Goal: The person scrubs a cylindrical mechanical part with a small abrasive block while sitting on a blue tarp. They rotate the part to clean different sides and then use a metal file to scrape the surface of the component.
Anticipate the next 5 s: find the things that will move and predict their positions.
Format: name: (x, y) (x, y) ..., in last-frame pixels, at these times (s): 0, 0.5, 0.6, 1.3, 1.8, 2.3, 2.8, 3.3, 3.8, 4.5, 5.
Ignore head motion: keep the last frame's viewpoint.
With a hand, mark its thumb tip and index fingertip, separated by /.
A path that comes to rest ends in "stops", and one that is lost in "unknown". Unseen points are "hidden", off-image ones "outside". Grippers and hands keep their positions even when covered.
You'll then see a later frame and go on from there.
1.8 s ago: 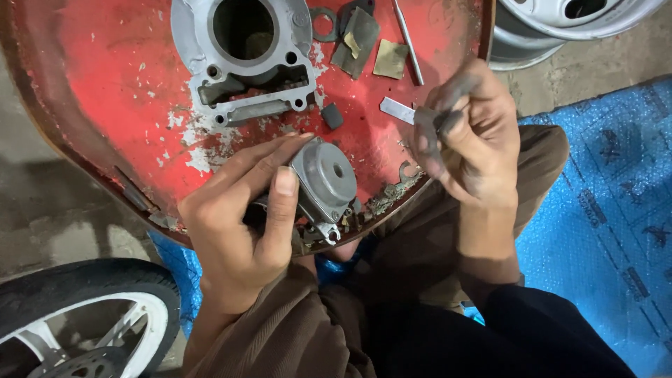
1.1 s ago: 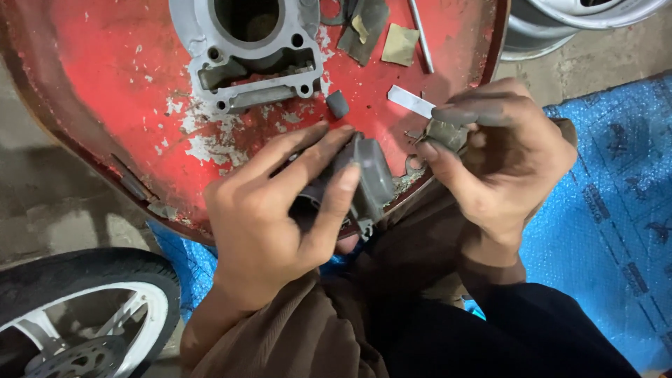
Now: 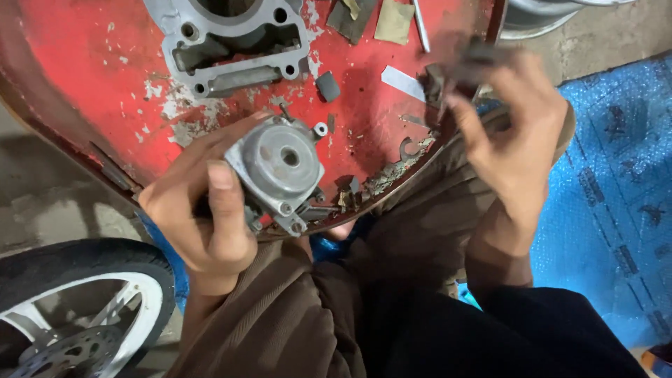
grey metal carburetor: (275, 171) (236, 168) (215, 176) (199, 185) (186, 182) (176, 187) (172, 191) (137, 213) (167, 213) (202, 183) (220, 175)
small grey sandpaper piece: hidden hidden hidden hidden hidden hidden hidden hidden (319, 91) (332, 57) (332, 57)
left hand: (229, 161)/(259, 126) (176, 169)/(198, 194) (176, 181)/(162, 176) (181, 184)/(105, 184) (92, 199)/(168, 215) (131, 197)/(95, 175) (145, 197)/(84, 196) (153, 229)/(75, 241) (69, 242)/(139, 178) (113, 197)/(187, 159) (153, 177)/(200, 144)
right hand: (431, 98)/(447, 72) (370, 175)/(366, 160) (376, 157)/(370, 143) (311, 219)/(294, 206) (313, 194)/(297, 182) (357, 89)/(346, 80) (298, 218)/(294, 194) (280, 169)/(262, 137) (313, 114)/(309, 112) (347, 180)/(343, 156) (366, 150)/(374, 135)

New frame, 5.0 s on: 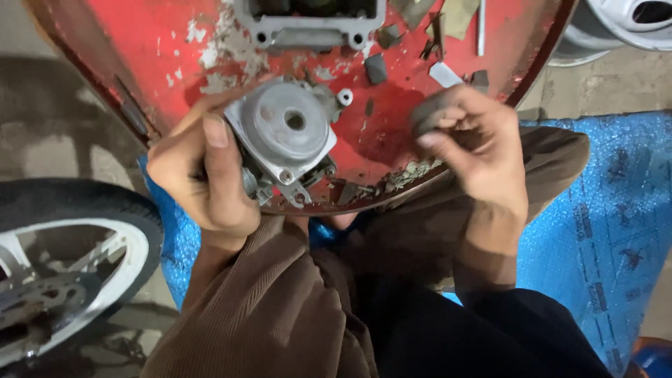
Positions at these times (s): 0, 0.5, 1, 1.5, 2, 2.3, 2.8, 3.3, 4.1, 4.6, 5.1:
grey metal carburetor: (286, 136) (378, 133) (353, 130) (347, 131) (348, 128) (351, 128) (354, 135) (368, 141) (335, 135) (373, 144) (367, 146)
flat silver blade: (447, 77) (447, 77) (447, 77) (447, 77) (447, 77) (449, 89) (452, 114) hidden hidden (517, 71) (517, 71)
dark folded sandpaper piece: (479, 80) (479, 80) (479, 80) (479, 80) (479, 80) (455, 80) (469, 67) stops
small grey sandpaper piece: (390, 36) (390, 36) (390, 36) (390, 36) (390, 36) (390, 36) (390, 36) (390, 36) (419, 68) (490, 96) (442, 146)
crumpled tan sandpaper scrap: hidden (571, 111) (489, 92) (464, 101) (432, 125) (432, 125) (432, 125) (432, 125) (432, 125) (432, 125) hidden
left hand: (227, 125)/(264, 100) (356, 118)/(370, 85) (325, 114)/(337, 82) (317, 114)/(333, 85) (317, 109)/(334, 80) (319, 111)/(338, 81) (325, 118)/(344, 86) (403, 179)/(370, 77) (376, 181)/(338, 73) (422, 206)/(394, 75) (411, 204)/(381, 80)
right hand: (416, 140)/(431, 126) (547, 134)/(531, 111) (487, 95)/(516, 50) (468, 99)/(489, 88) (480, 125)/(472, 113) (435, 90)/(454, 76) (487, 72)/(487, 73) (488, 93)/(484, 82) (433, 57)/(435, 50) (507, 102)/(495, 84) (458, 158)/(495, 137)

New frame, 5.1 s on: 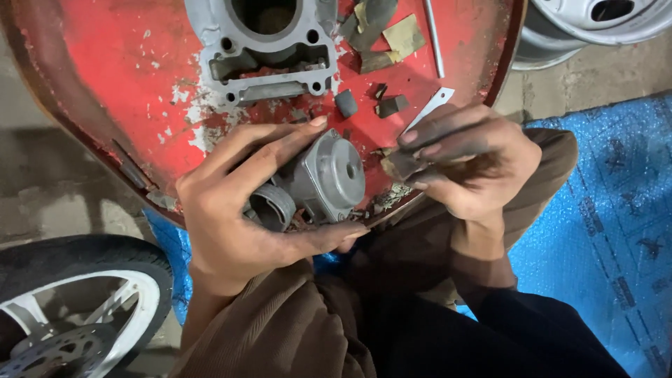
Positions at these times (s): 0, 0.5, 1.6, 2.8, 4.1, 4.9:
grey metal carburetor: (317, 181) (312, 181) (311, 187) (310, 186) (311, 191) (312, 194)
small grey sandpaper piece: (403, 165) (402, 149) (383, 176) (363, 177) (366, 177) (369, 167)
left hand: (369, 227)/(318, 123) (369, 230)/(313, 123) (359, 229)/(315, 129) (355, 223)/(317, 127) (353, 232)/(323, 135) (350, 232)/(318, 139)
right hand: (414, 176)/(442, 154) (405, 157)/(434, 99) (386, 180)/(408, 145) (373, 190)/(380, 178) (366, 197)/(396, 199) (364, 174)/(387, 186)

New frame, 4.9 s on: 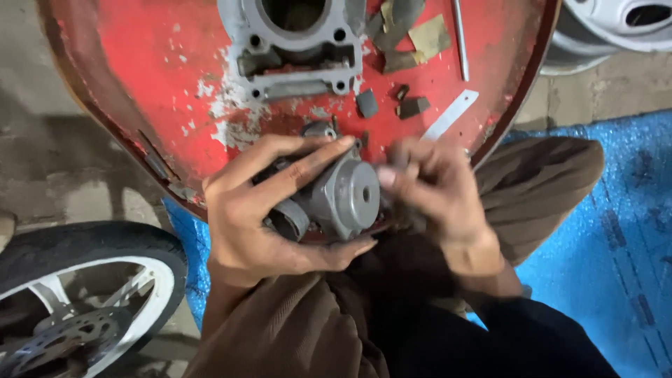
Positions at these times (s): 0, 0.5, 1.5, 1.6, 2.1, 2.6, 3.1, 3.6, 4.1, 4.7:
grey metal carburetor: (332, 195) (319, 186) (298, 159) (297, 164) (319, 177) (322, 175) (359, 174) (361, 158) (362, 152) (396, 165)
small grey sandpaper piece: (391, 171) (404, 133) (409, 130) (410, 132) (394, 215) (386, 214) (439, 195) (435, 188) (463, 170) (454, 170)
left hand: (367, 235)/(342, 141) (366, 228)/(324, 131) (341, 196)/(302, 114) (300, 191)/(301, 115) (319, 180)/(319, 127) (343, 194)/(319, 118) (390, 194)/(366, 107) (391, 179)/(358, 95) (389, 170)/(354, 84) (442, 185)/(421, 116)
right hand: (384, 177)/(407, 190) (405, 146)/(418, 147) (423, 139)/(423, 126) (420, 139)/(427, 128) (402, 216)/(410, 196) (392, 236)/(393, 201) (466, 186)/(449, 190) (430, 193)/(445, 168) (465, 175)/(502, 171) (447, 184)/(473, 159)

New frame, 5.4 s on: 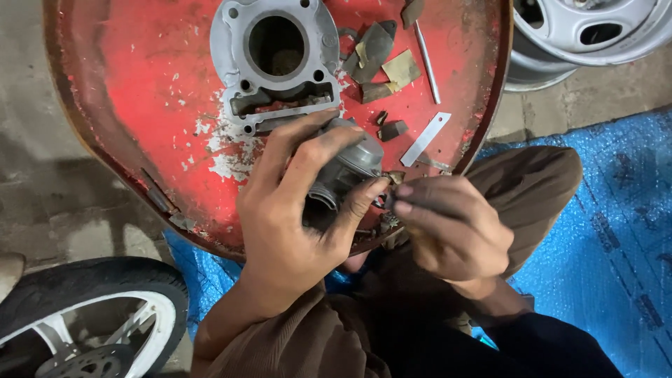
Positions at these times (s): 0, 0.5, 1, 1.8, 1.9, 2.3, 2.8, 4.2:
small grey sandpaper piece: (391, 200) (388, 210) (386, 205) (402, 198) (388, 208) (402, 194) (424, 175) (392, 199)
left hand: (387, 182)/(356, 134) (391, 190)/(365, 141) (394, 186)/(366, 139) (394, 187)/(369, 140) (392, 188)/(367, 142) (389, 187)/(361, 139) stops
right hand: (401, 205)/(404, 202) (405, 222)/(394, 218) (403, 210)/(391, 210) (411, 204)/(405, 200) (405, 212)/(396, 207) (410, 199)/(405, 197) (432, 176)/(463, 160) (403, 209)/(400, 203)

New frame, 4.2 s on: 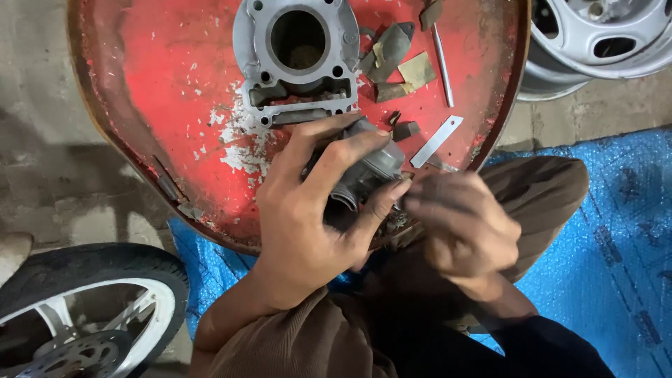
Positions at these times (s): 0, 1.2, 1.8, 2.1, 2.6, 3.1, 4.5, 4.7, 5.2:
small grey sandpaper piece: (405, 200) (399, 213) (402, 203) (399, 212) (405, 202) (406, 197) (402, 222) (400, 220) (403, 203)
right hand: (415, 210)/(413, 204) (413, 225)/(404, 220) (413, 213)/(405, 207) (415, 220)/(405, 213) (419, 217)/(408, 214) (417, 220)/(407, 210) (413, 232)/(407, 222) (414, 232)/(406, 219) (416, 222)/(408, 220)

